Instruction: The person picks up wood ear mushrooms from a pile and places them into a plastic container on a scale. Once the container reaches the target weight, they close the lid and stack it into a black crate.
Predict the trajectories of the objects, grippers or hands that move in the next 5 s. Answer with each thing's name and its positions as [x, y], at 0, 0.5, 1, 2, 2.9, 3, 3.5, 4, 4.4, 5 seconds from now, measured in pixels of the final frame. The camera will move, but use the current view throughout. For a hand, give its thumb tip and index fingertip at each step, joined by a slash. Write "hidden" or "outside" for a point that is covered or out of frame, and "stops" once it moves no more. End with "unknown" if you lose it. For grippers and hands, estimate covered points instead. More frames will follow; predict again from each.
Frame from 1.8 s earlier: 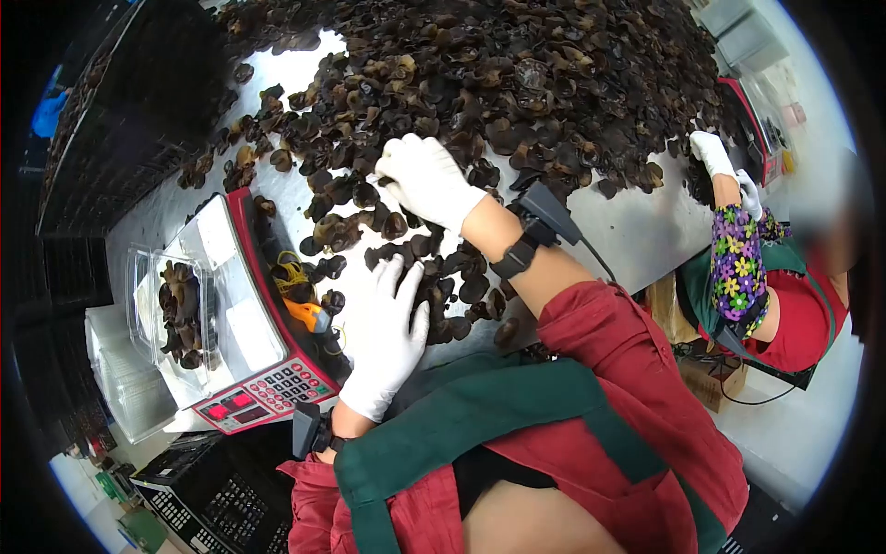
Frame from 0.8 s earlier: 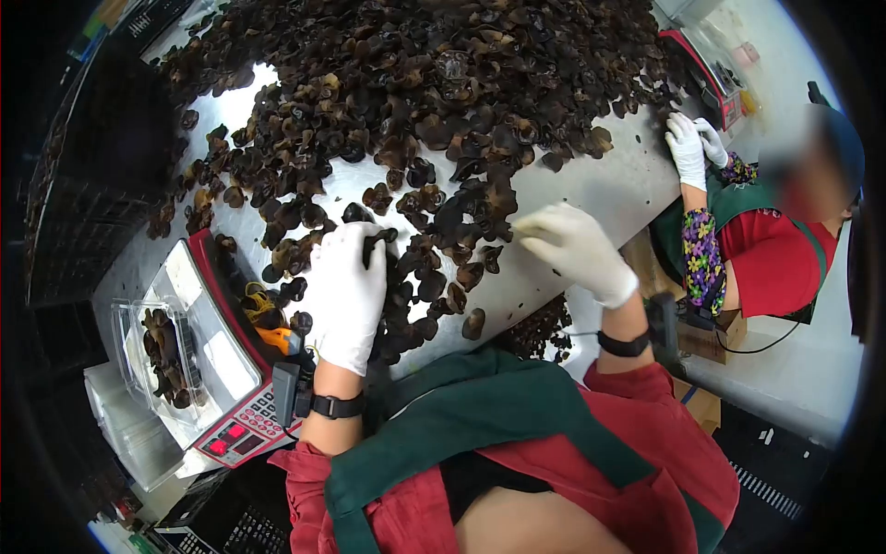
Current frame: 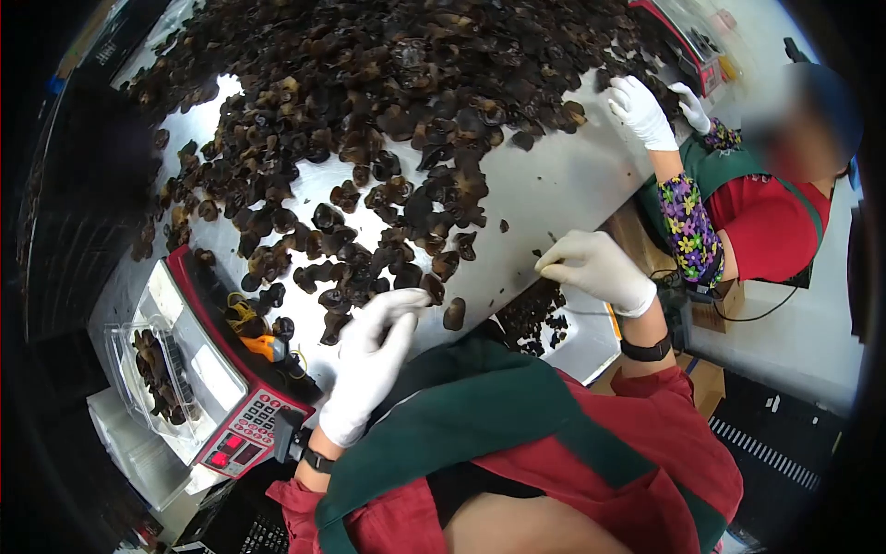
handful of wood ear mushrooms: hidden hidden [379, 285] [387, 212] [150, 412] [149, 415] [152, 402] hidden hidden hidden
small bunch of wood ear mushrooms: hidden hidden hidden hidden hidden hidden [398, 295] [401, 293] [396, 269] [328, 290]
left hand: [407, 319]/[418, 295] [346, 348]/[341, 319] [366, 350]/[340, 318] [353, 287]/[346, 276] [150, 415]/[131, 411] [141, 423]/[122, 420] [104, 448]/[91, 430] [158, 380]/[133, 356] [152, 390]/[126, 371] [158, 453]/[133, 445]
right hand: [545, 272]/[538, 259] [451, 235]/[441, 215] [415, 287]/[392, 247] [366, 172]/[359, 188] [132, 396]/[131, 382] [116, 400]/[120, 383] [412, 282]/[402, 237] [405, 307]/[397, 287] [400, 278]/[391, 265] [329, 296]/[325, 280]

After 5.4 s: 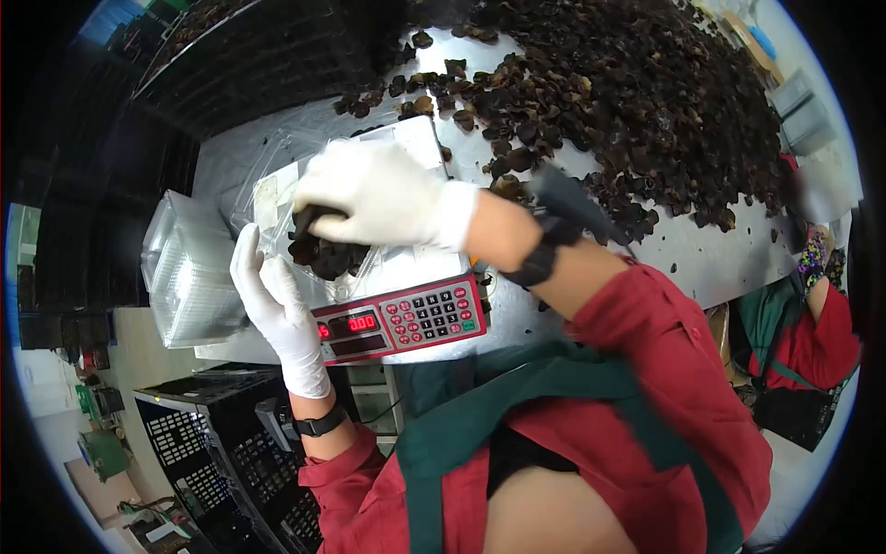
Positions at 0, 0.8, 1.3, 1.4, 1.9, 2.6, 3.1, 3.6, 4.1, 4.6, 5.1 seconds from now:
single wood ear mushroom: hidden hidden [568, 234] [595, 236] [639, 250] hidden hidden hidden hidden hidden hidden
left hand: [277, 260]/[253, 229] [280, 277]/[246, 252] [263, 313]/[231, 292] [256, 313]/[223, 290] [248, 312]/[218, 289] [251, 262]/[228, 234] [322, 201]/[315, 191] [401, 321]/[403, 295] [320, 275]/[317, 249] [248, 223]/[243, 204] [246, 242]/[233, 230]
right hand: [324, 227]/[314, 205] [544, 226]/[532, 214] [573, 216]/[561, 212] [597, 225]/[586, 219] [650, 234]/[632, 229] [685, 365]/[682, 360] [641, 283]/[639, 280] [415, 289]/[396, 279] [382, 205]/[379, 194] [662, 316]/[658, 311] [504, 227]/[488, 209]

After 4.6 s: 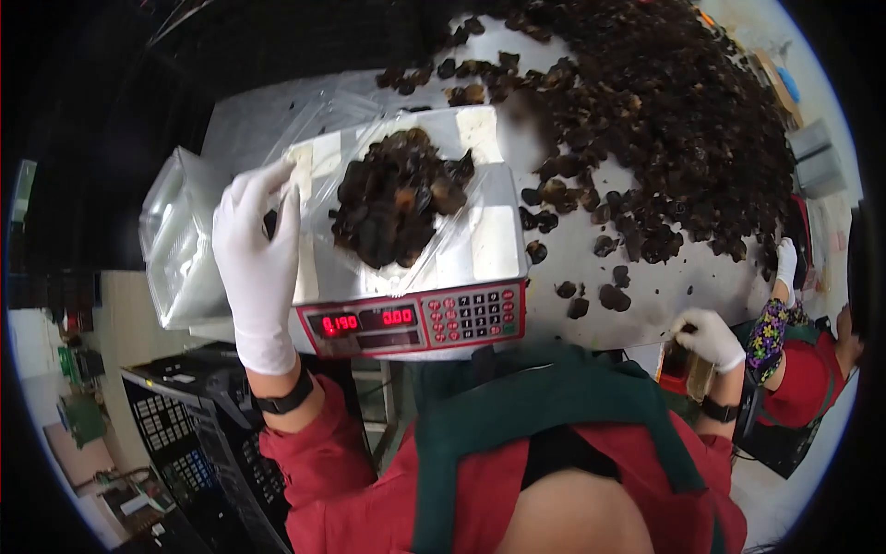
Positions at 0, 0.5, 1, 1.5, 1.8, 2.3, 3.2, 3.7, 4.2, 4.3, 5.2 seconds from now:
clear plastic clamshell container: [397, 194] [397, 194] [387, 201] [382, 195] [378, 195] [395, 201] [382, 209] [369, 209] [396, 204] [407, 221] [234, 541]
left hand: [291, 195]/[288, 171] [278, 217]/[262, 200] [283, 188]/[241, 166] [279, 226]/[253, 176] [283, 233]/[262, 187] [355, 298]/[360, 258] [343, 279]/[315, 242] [349, 292]/[323, 248] [354, 313]/[307, 273] [369, 336]/[312, 294] outside
right hand: [681, 335]/[678, 330] [573, 238]/[561, 217] [426, 170]/[418, 152] [424, 200]/[423, 178] [390, 221]/[392, 209] [488, 154]/[477, 137] [460, 275]/[429, 239] [467, 210]/[460, 180] [476, 209]/[458, 176] [488, 228]/[473, 190] [345, 338]/[338, 300]

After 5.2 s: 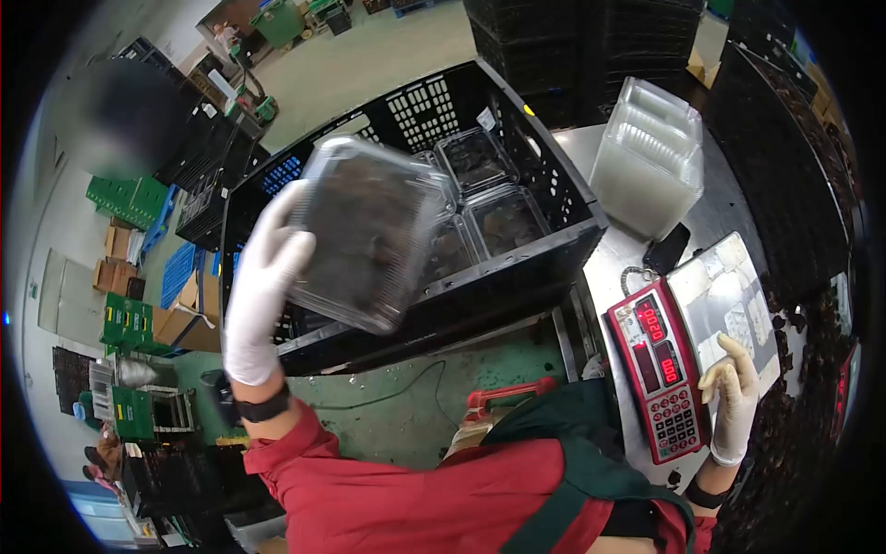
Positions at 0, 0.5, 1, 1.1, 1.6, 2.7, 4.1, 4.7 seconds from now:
clear plastic clamshell container: [360, 235] [311, 246] [311, 246] [311, 246] hidden hidden hidden hidden
clear plastic clamshell container: hidden hidden hidden hidden [672, 161] [733, 349] stops
handful of wood ear mushrooms: hidden hidden hidden hidden hidden [718, 494] [769, 384] [753, 375]
left hand: [314, 244]/[306, 192] [312, 219]/[301, 193] [691, 189]/[685, 177] [670, 191]/[672, 184] [674, 183]/[668, 163] [709, 396]/[737, 384] [698, 394]/[716, 388] [757, 364]/[775, 369]
right hand: [728, 362]/[720, 338] [738, 369]/[733, 354] [730, 474]/[732, 460] [725, 489]/[728, 475] [712, 515]/[719, 499] [709, 496]/[729, 489] [795, 358]/[777, 354] [785, 341]/[765, 334]

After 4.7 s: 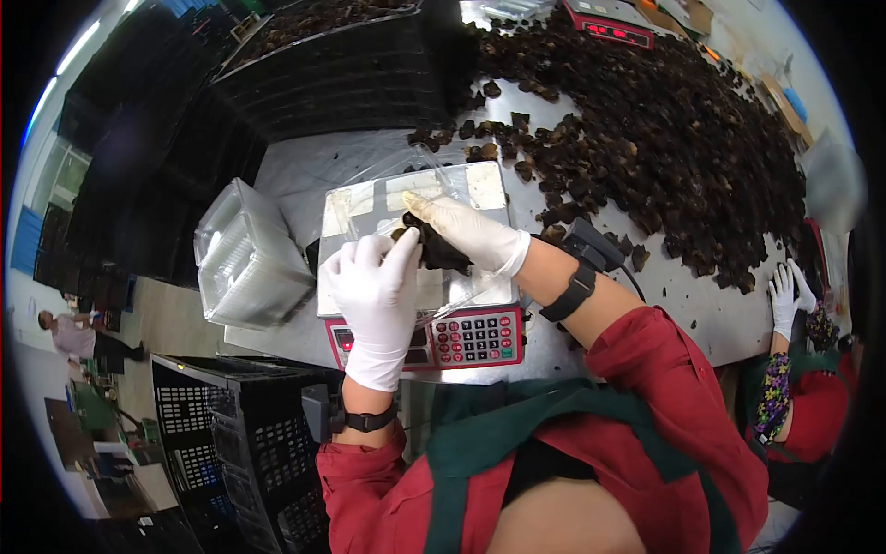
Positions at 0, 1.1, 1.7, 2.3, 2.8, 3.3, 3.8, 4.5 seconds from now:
handful of wood ear mushrooms: [438, 245] [448, 249] [439, 256] [430, 263] stops
handful of wood ear mushrooms: hidden hidden hidden hidden hidden [566, 222] [599, 214] [585, 190]
left hand: [408, 253]/[416, 232] [417, 252]/[422, 248] [392, 394]/[392, 394] [457, 360]/[458, 364] [480, 360]/[480, 365] [462, 358]/[461, 360] [458, 357]/[461, 358] [408, 310]/[414, 299]
right hand: [404, 194]/[392, 221] [410, 205]/[400, 236] [389, 290]/[393, 265] [633, 263]/[641, 235] [604, 231]/[613, 230] [562, 223]/[566, 184] [593, 223]/[595, 212] [589, 154]/[566, 163]

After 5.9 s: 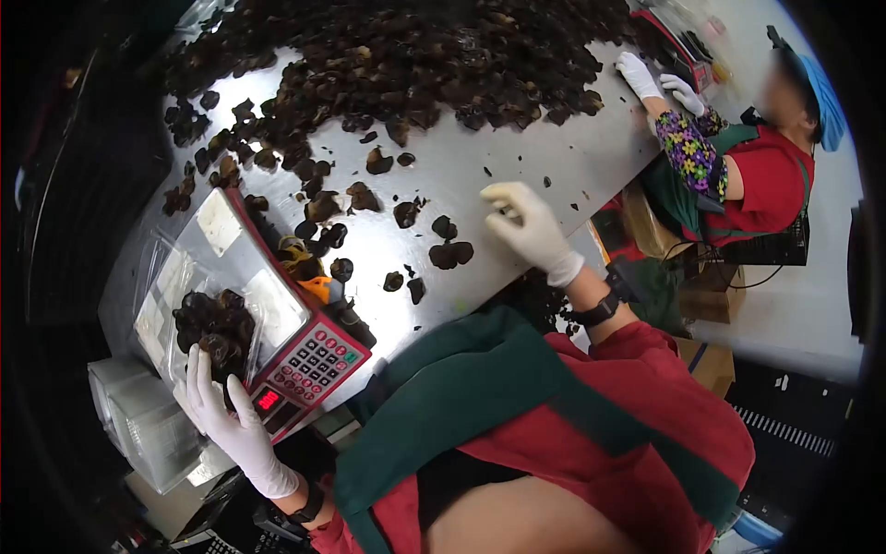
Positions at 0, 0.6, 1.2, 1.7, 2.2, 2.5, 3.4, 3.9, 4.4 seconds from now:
left hand: [229, 377]/[201, 352] [232, 385]/[203, 360] [232, 386]/[205, 362] [233, 386]/[206, 361] [232, 387]/[204, 363] [233, 389]/[205, 364] [233, 399]/[204, 374] [232, 393]/[206, 372] [233, 403]/[202, 379]
right hand: [490, 219]/[486, 196] [417, 219]/[410, 210] [399, 151]/[394, 142] [432, 197]/[427, 182] [440, 133]/[440, 117] [394, 118]/[393, 105] [326, 117]/[321, 114] [353, 73]/[348, 75] [386, 131]/[375, 124]

